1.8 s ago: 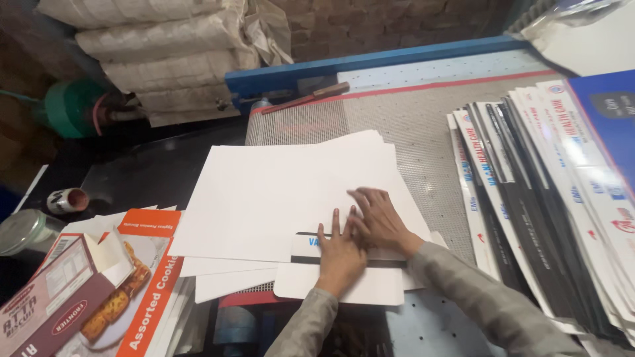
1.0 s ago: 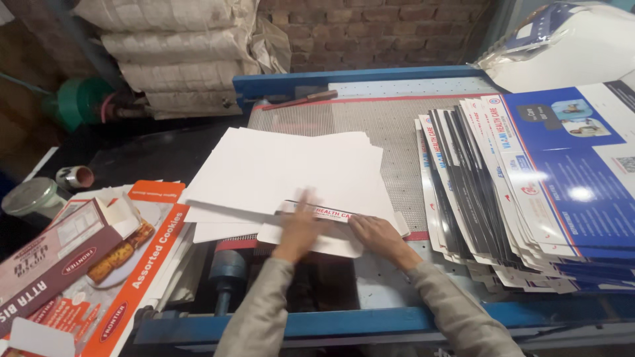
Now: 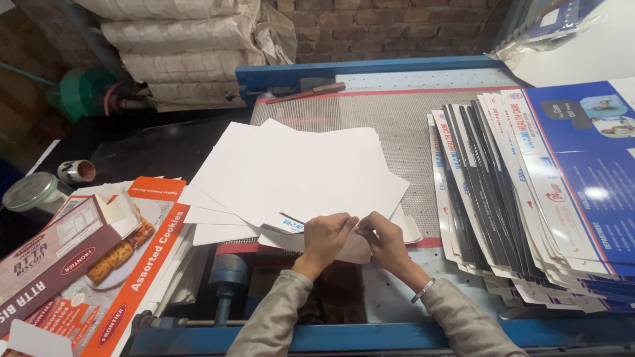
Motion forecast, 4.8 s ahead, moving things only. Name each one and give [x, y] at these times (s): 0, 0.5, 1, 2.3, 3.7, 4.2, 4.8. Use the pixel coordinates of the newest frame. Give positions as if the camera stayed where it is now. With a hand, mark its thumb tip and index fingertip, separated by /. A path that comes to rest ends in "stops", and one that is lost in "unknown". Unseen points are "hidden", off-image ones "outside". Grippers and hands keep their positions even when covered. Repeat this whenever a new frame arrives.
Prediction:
blue and white printed folder sheet: [296, 180] [300, 175] [373, 89] [570, 164] stops
left hand: [357, 218]/[351, 226] [361, 232]/[355, 234] [355, 226]/[331, 192] [347, 237]/[354, 232] [354, 228]/[357, 227] [351, 222]/[354, 218] [348, 217]/[344, 218]
right hand: [359, 230]/[364, 226] [359, 239]/[365, 237] [490, 168]/[491, 168] [383, 234]/[376, 223] [363, 224]/[362, 219] [358, 219]/[357, 213] [441, 233]/[449, 221]

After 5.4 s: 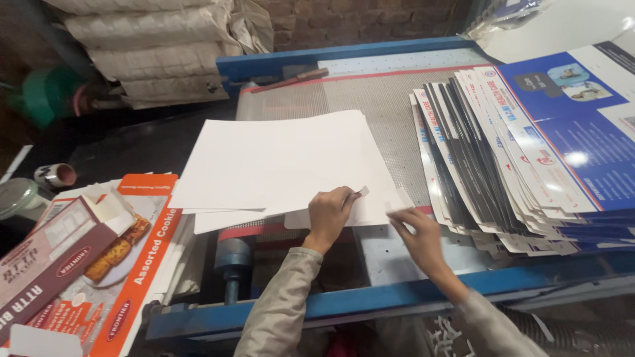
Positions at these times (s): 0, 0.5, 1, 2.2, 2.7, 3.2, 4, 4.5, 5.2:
blue and white printed folder sheet: [283, 166] [280, 162] [288, 162] [294, 160] [291, 159] [287, 159] [290, 161] [290, 159] [298, 152]
left hand: [359, 193]/[352, 196] [359, 190]/[348, 181] [334, 189]/[329, 174] [355, 184]/[352, 168] [355, 183]/[352, 167] [353, 186]/[351, 171] [354, 187]/[354, 173] [346, 196]/[344, 179] [363, 216]/[358, 188]
right hand: [391, 221]/[389, 212] [370, 197]/[373, 195] [387, 195]/[389, 198] [388, 177]/[392, 172] [376, 185]/[381, 180] [355, 167]/[349, 152] [353, 168]/[356, 154] [375, 210]/[370, 196] [372, 205]/[373, 202]

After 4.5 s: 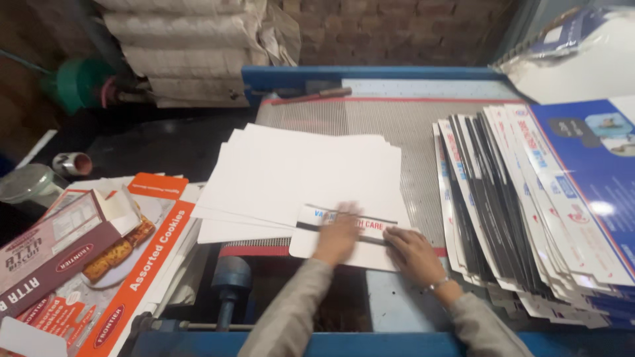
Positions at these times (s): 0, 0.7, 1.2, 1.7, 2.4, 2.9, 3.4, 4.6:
blue and white printed folder sheet: [306, 183] [315, 178] [309, 186] [313, 189] [300, 144] outside [601, 182] [601, 182]
blue and white printed folder sheet: hidden hidden hidden hidden [338, 214] [338, 214] [338, 214] [336, 177]
left hand: [359, 229]/[358, 210] [375, 255]/[372, 224] [392, 244]/[376, 241] [384, 246]/[375, 245] [366, 251]/[352, 214] [388, 338]/[403, 301] outside/[427, 336] [385, 236]/[383, 235]
right hand: [388, 248]/[385, 233] [385, 243]/[387, 239] [382, 245]/[388, 242] [382, 245]/[387, 244] [435, 211]/[424, 206] outside outside [391, 235]/[389, 230]

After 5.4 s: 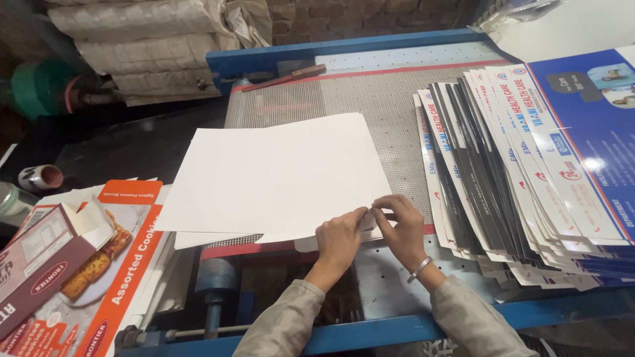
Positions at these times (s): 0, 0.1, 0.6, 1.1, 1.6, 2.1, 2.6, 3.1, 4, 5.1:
blue and white printed folder sheet: [278, 178] [278, 179] [270, 176] [263, 194] [259, 212] [250, 205] [271, 189] [270, 178] [276, 168] [295, 160]
left hand: [358, 222]/[366, 208] [357, 223]/[365, 208] [360, 221]/[366, 213] [353, 213]/[352, 211] [357, 217]/[353, 217] [359, 216]/[353, 213] [345, 213]/[332, 190] [345, 212]/[333, 186] [343, 209]/[333, 184] [335, 191]/[334, 179]
right hand: [375, 209]/[375, 204] [374, 211]/[372, 205] [367, 214]/[368, 209] [449, 232]/[455, 219] [428, 276]/[426, 263] [366, 225]/[368, 221] [384, 220]/[388, 222] [379, 212]/[385, 208] [379, 210]/[391, 191] [307, 209]/[317, 172]

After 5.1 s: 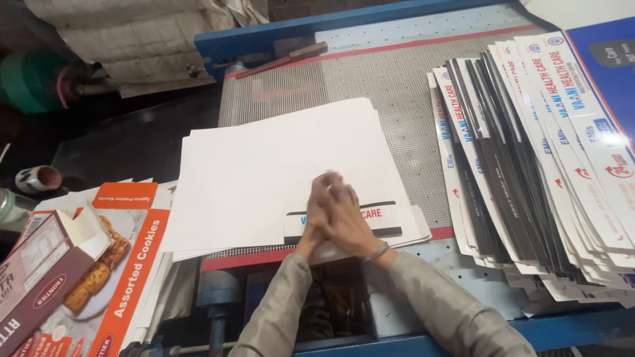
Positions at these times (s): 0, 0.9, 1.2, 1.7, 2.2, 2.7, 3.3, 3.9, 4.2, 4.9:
left hand: [341, 194]/[339, 180] [317, 195]/[309, 178] [315, 195]/[307, 175] [342, 203]/[323, 179] [375, 224]/[373, 194] [380, 217]/[372, 190] [379, 215]/[377, 187] [370, 217]/[369, 198] [369, 211]/[370, 198] [359, 239]/[354, 206]
right hand: [308, 221]/[319, 176] [348, 193]/[367, 156] [304, 239]/[317, 195] [390, 233]/[398, 199] [389, 225]/[401, 196] [400, 204]/[406, 193] [401, 205]/[404, 182] [354, 195]/[355, 173] [359, 178]/[366, 160] [373, 230]/[376, 227]

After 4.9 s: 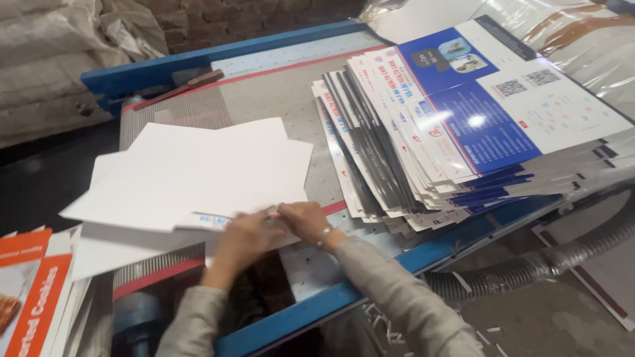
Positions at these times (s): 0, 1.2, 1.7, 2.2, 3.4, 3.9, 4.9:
blue and white printed folder sheet: [198, 178] [136, 207] [215, 186] [350, 150] stops
blue and white printed folder sheet: hidden hidden [170, 211] [184, 204] [174, 198] stops
left hand: [267, 226]/[259, 200] [249, 221]/[232, 201] [248, 229]/[213, 200] [274, 269]/[250, 217] [278, 228]/[273, 224] [270, 225]/[270, 217] [267, 222]/[266, 220]

